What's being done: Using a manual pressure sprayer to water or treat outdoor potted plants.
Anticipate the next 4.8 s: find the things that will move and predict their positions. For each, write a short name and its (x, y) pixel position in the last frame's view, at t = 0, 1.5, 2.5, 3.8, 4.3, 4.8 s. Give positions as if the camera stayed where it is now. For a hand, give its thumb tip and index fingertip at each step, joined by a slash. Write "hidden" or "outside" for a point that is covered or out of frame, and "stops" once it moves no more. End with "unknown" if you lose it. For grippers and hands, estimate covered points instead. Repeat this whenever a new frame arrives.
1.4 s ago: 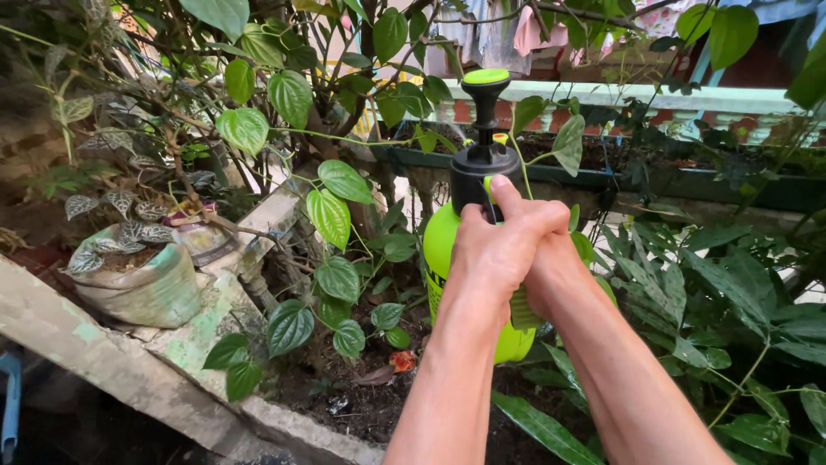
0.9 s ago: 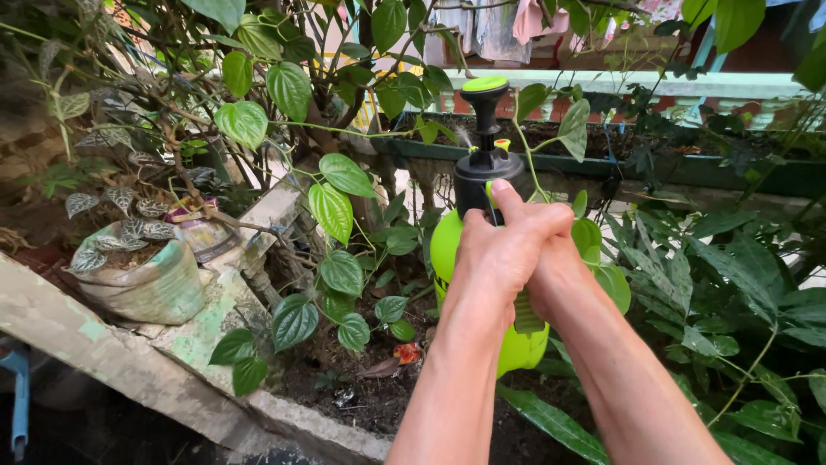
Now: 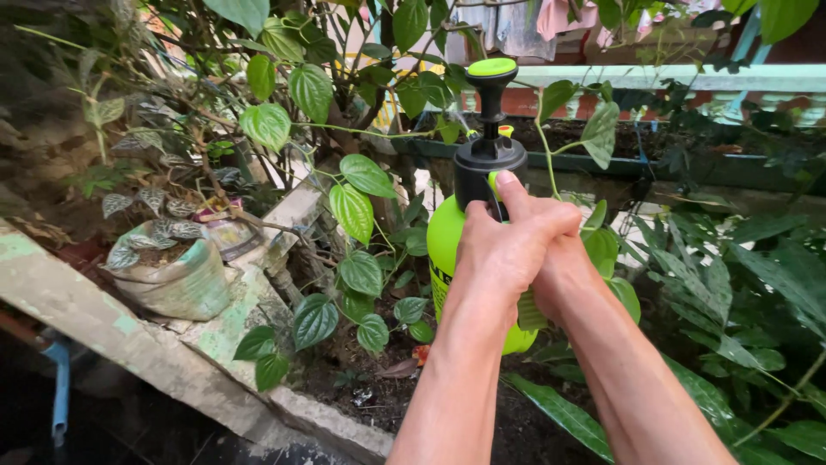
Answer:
lime green pump sprayer: (485, 230) (492, 229) (506, 232) (414, 230) (470, 230) (534, 242)
left hand: (571, 213)/(488, 210) (567, 211)/(498, 212) (575, 220)/(545, 213) (513, 219)/(421, 211) (569, 212)/(473, 207) (664, 243)/(546, 212)
right hand: (504, 182)/(512, 239) (510, 181)/(508, 234) (522, 187)/(524, 237) (448, 168)/(457, 240) (500, 168)/(501, 232) (597, 175)/(572, 243)

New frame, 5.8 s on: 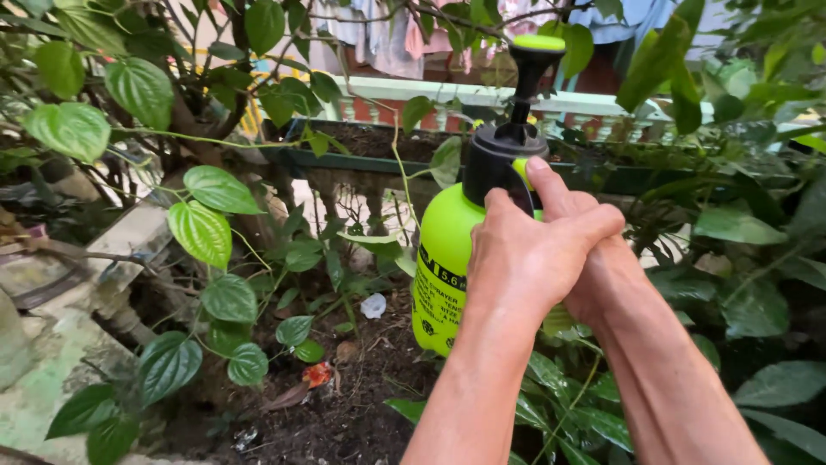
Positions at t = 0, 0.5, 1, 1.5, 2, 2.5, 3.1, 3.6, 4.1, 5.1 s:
lime green pump sprayer: (483, 220) (479, 224) (466, 216) (472, 211) (491, 218) (508, 204) (584, 244) (572, 253) (528, 317) (535, 310)
left hand: (615, 216)/(491, 200) (592, 213)/(483, 213) (580, 212)/(484, 203) (581, 222)/(490, 201) (598, 231)/(507, 207) (640, 221)/(535, 196) (732, 293)/(611, 243) (708, 293)/(594, 251) (643, 162)/(584, 149) outside/(722, 15)
right hand: (527, 229)/(532, 169) (518, 184)/(522, 219) (506, 233)/(520, 165) (512, 236)/(534, 165) (529, 213)/(541, 197) (539, 238)/(566, 162) (637, 232)/(648, 247) (657, 224)/(626, 225) (551, 259)/(531, 315) (519, 310)/(531, 319)

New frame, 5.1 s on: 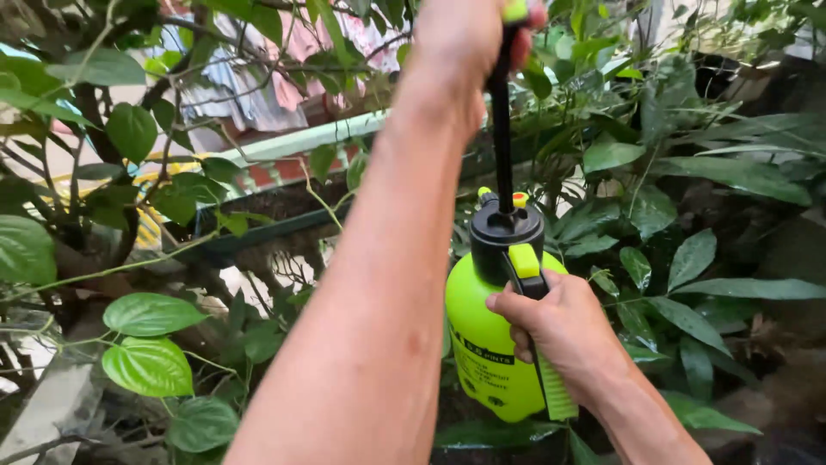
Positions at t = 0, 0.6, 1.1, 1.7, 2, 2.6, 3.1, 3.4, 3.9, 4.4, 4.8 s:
lime green pump sprayer: (503, 294) (503, 287) (510, 273) (520, 251) (485, 253) (460, 262) (448, 264) (455, 264) (463, 257) (470, 259) (474, 253)
right hand: (490, 300)/(504, 303) (489, 293)/(500, 296) (497, 275)/(509, 276) (550, 193)/(525, 232) (523, 197)/(486, 217) (491, 183)/(464, 216) (481, 183)/(452, 210) (486, 192)/(463, 210) (496, 179)/(465, 211) (511, 186)/(474, 210) (509, 175)/(478, 209)

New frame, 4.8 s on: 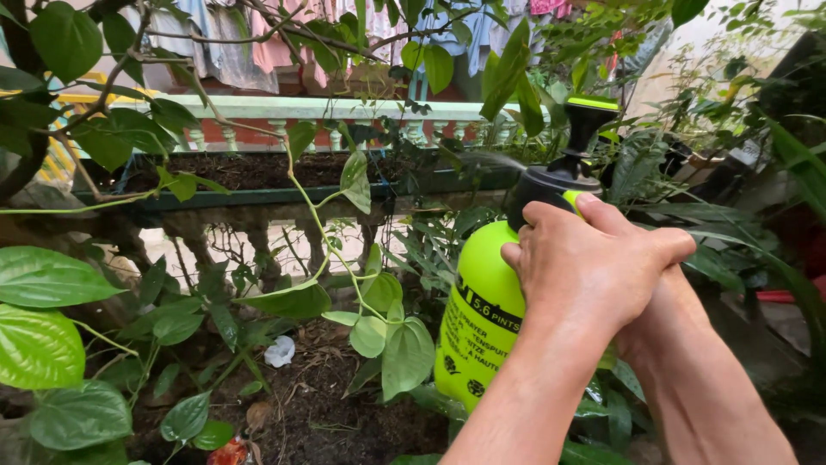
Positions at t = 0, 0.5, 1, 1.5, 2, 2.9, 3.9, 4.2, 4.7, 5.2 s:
lime green pump sprayer: (524, 261) (561, 267) (598, 267) (575, 273) (624, 267) (773, 268) (819, 262) (822, 247) (825, 226) outside
left hand: (685, 241)/(543, 227) (756, 257)/(594, 233) (787, 275)/(620, 237) (788, 273)/(613, 240) outside/(666, 238) outside/(816, 250) outside outside outside outside
right hand: (587, 194)/(539, 220) (643, 203)/(576, 223) (674, 207)/(604, 236) (669, 211)/(592, 224) (717, 216)/(657, 218) outside/(787, 236) outside outside outside/(818, 224) outside/(822, 205)

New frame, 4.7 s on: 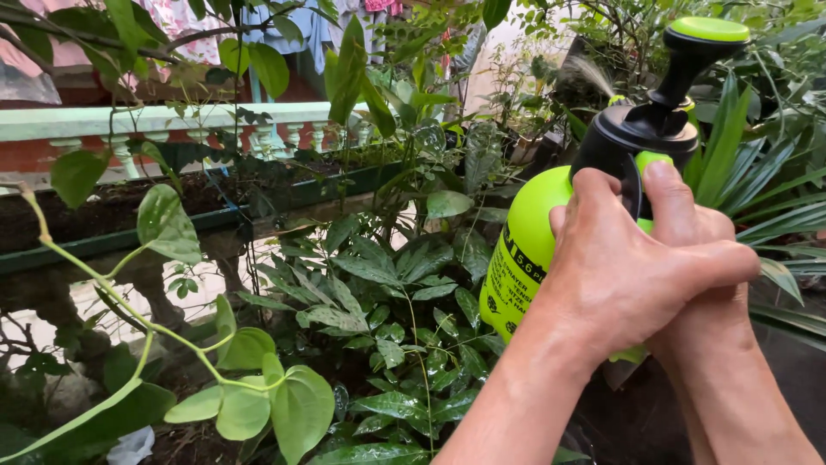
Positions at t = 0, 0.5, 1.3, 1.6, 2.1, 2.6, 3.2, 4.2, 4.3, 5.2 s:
lime green pump sprayer: (599, 209) (602, 193) (600, 196) (578, 224) (544, 267) (575, 203) (542, 326) (440, 387) (422, 379) (364, 371)
left hand: (746, 258)/(605, 207) (738, 247)/(605, 180) (718, 238)/(608, 177) (695, 245)/(591, 197) (655, 272)/(541, 232) (716, 274)/(589, 192) (665, 331)/(574, 291) (571, 415)/(444, 352) (547, 419)/(429, 349) (480, 404)/(379, 345)
right hand: (647, 175)/(594, 208) (645, 156)/(592, 193) (640, 146)/(576, 194) (624, 163)/(556, 209) (529, 243)/(536, 227) (600, 166)/(565, 200) (576, 260)/(521, 261) (442, 351)/(443, 342) (440, 341)/(429, 340) (402, 306)/(397, 356)

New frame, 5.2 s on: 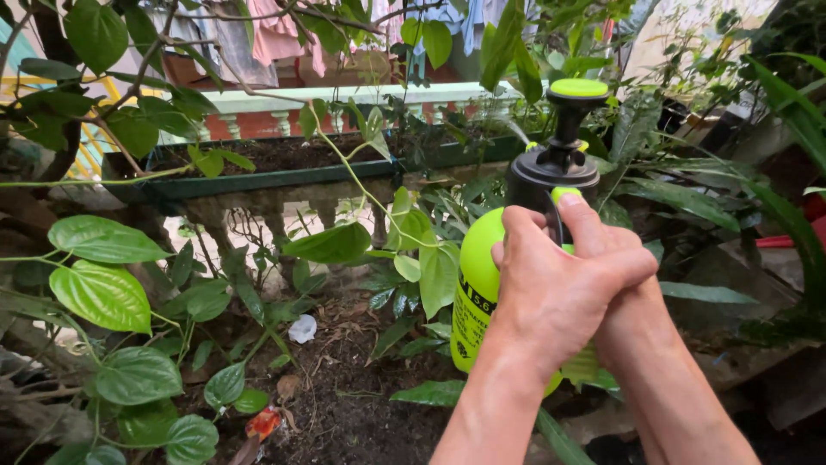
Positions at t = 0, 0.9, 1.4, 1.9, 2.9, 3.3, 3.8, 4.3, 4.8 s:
lime green pump sprayer: (532, 245) (507, 253) (494, 253) (449, 278) (433, 258) (362, 297) (403, 290) (402, 284) (385, 315)
left hand: (646, 257)/(549, 226) (616, 235)/(517, 227) (433, 204)/(438, 211) (440, 164)/(409, 211) (433, 170)/(412, 188) (362, 201)/(331, 219) (406, 204)/(380, 209) (412, 193)/(309, 194) (399, 217)/(298, 213)
right hand: (570, 204)/(553, 251) (530, 211)/(517, 249) (518, 178)/(506, 230) (445, 194)/(438, 250) (433, 204)/(442, 257) (353, 243)/(373, 301) (399, 303)/(404, 302) (410, 305)/(415, 302) (381, 339)/(400, 349)

